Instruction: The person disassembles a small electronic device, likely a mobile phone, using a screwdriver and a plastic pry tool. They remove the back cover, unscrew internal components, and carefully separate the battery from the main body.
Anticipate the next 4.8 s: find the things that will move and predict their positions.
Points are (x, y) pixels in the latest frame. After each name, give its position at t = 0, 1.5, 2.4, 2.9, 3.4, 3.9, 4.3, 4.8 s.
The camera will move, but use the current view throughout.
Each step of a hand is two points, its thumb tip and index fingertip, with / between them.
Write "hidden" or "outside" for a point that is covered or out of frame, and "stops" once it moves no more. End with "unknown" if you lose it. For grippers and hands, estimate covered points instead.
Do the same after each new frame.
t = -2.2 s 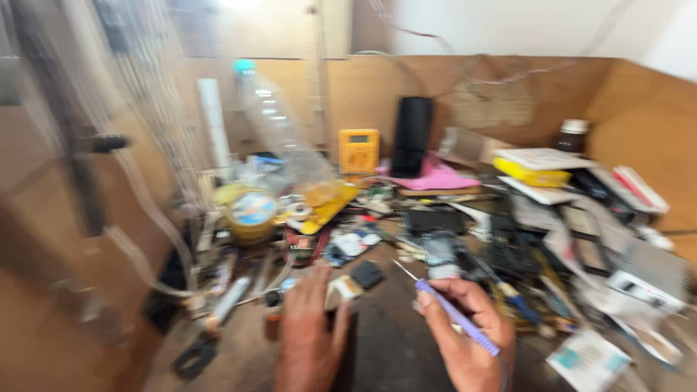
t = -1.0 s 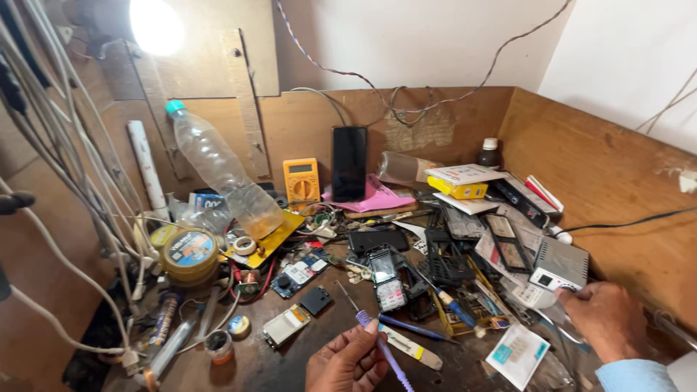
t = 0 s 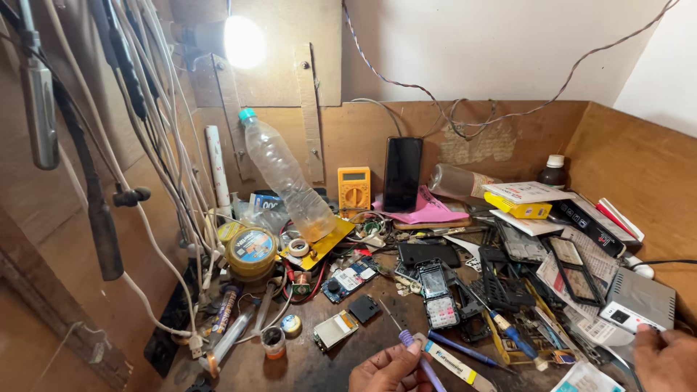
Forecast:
purple-handled soldering iron: (415, 351) (424, 324) (452, 335) (468, 328) (462, 322) (461, 324) (462, 323) (450, 323)
left hand: (415, 345)/(420, 349) (403, 313)/(402, 318) (341, 286)/(338, 283) (346, 290)/(335, 273) (341, 270)/(324, 245) (343, 266)/(325, 243) (362, 281)/(350, 267) (300, 250)/(301, 252)
right hand: (635, 314)/(643, 330) (419, 342)/(424, 319) (444, 324)/(442, 324) (464, 317)/(462, 311) (462, 312)/(462, 313) (459, 314)/(462, 316) (460, 310)/(463, 313) (435, 313)/(440, 302)

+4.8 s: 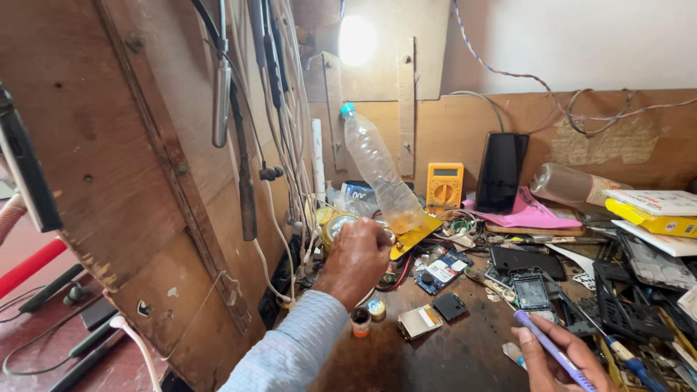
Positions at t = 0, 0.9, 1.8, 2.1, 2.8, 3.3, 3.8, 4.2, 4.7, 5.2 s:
purple-handled soldering iron: (544, 342) (542, 344) (540, 342) (538, 341) (539, 343) (558, 352) (549, 345) stops
left hand: (385, 241)/(386, 243) (379, 263)/(385, 258) (367, 249)/(370, 249) (376, 259)/(373, 259) (372, 259)/(377, 257) (375, 250)/(380, 248) (368, 261)/(375, 262) (364, 267)/(366, 264) (369, 268)/(370, 265) (370, 264)/(365, 255)
right hand: (527, 328)/(534, 317) (525, 331)/(531, 323) (527, 330)/(533, 324) (524, 330)/(530, 324) (522, 331)/(528, 325) (541, 335)/(547, 331) (537, 331)/(545, 332) (536, 333)/(543, 332) (533, 331)/(540, 330) (529, 331)/(538, 328)

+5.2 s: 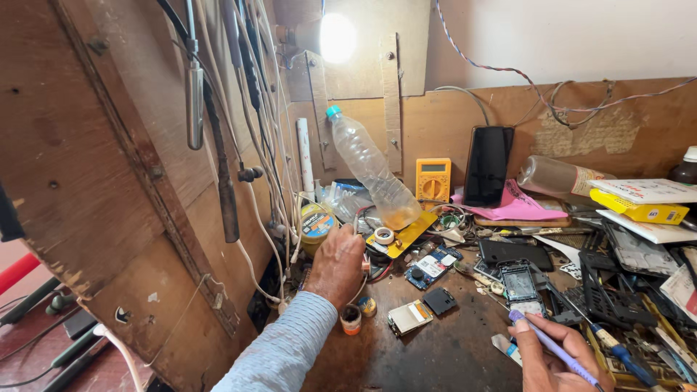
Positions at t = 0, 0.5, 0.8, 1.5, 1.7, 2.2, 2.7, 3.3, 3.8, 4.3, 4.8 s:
purple-handled soldering iron: (540, 336) (540, 335) (541, 335) (543, 335) (542, 335) (545, 340) (531, 341) (524, 342) (525, 342) (528, 339) (546, 339)
clear plastic bottle with teal cap: (372, 170) (372, 170) (372, 170) (372, 170) (372, 170) (372, 170) (372, 170) (372, 170) (369, 181) (377, 192) (377, 192)
dark solder wire spool: hidden hidden hidden hidden hidden hidden hidden hidden hidden (378, 220) (435, 315)
left hand: (362, 262)/(357, 253) (356, 260)/(358, 261) (349, 258)/(353, 260) (361, 262)/(363, 263) (365, 257)/(369, 257) (378, 252)/(367, 233) (379, 249)/(358, 229) (373, 243)/(352, 225) (360, 242)/(352, 224) (381, 223)/(370, 210) (436, 300)/(446, 306)
right hand: (520, 322)/(529, 319) (523, 325)/(530, 321) (521, 324)/(530, 320) (526, 322)/(534, 322) (528, 318)/(536, 320) (524, 326)/(534, 322) (518, 329)/(526, 324) (511, 330)/(517, 324) (510, 327)/(518, 323) (512, 325)/(521, 319) (530, 321)/(519, 302)

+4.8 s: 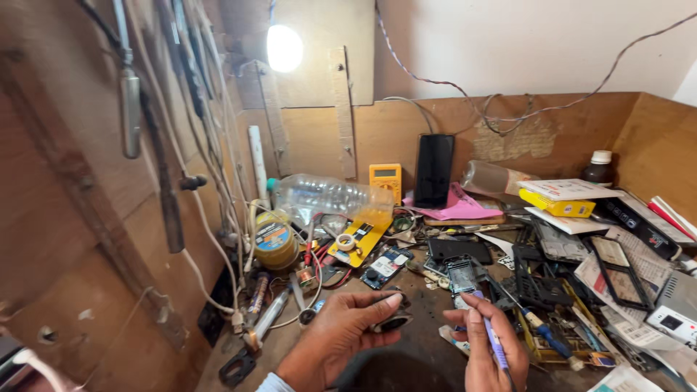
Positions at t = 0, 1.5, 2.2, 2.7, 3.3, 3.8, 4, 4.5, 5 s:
purple-handled soldering iron: (489, 327) (469, 324) (455, 327) (466, 303) (477, 310) (483, 294) (472, 292) (483, 310) (488, 315)
dark solder wire spool: (390, 314) (399, 303) (403, 307) (408, 312) (409, 314) (393, 298) (393, 295) (352, 250) (347, 242)
left hand: (390, 299)/(400, 304) (383, 289)/(398, 307) (414, 311)/(390, 300) (423, 326)/(397, 292) (422, 325)/(394, 295) (403, 306)/(385, 279) (411, 301)/(390, 272) (365, 265)/(350, 232) (342, 254)/(343, 223)
right hand: (475, 312)/(466, 295) (431, 318)/(440, 295) (429, 320)/(431, 301) (429, 310)/(435, 288) (435, 304)/(449, 300) (460, 295)/(470, 287) (447, 299)/(459, 292) (444, 308)/(457, 309) (449, 316)/(464, 312)

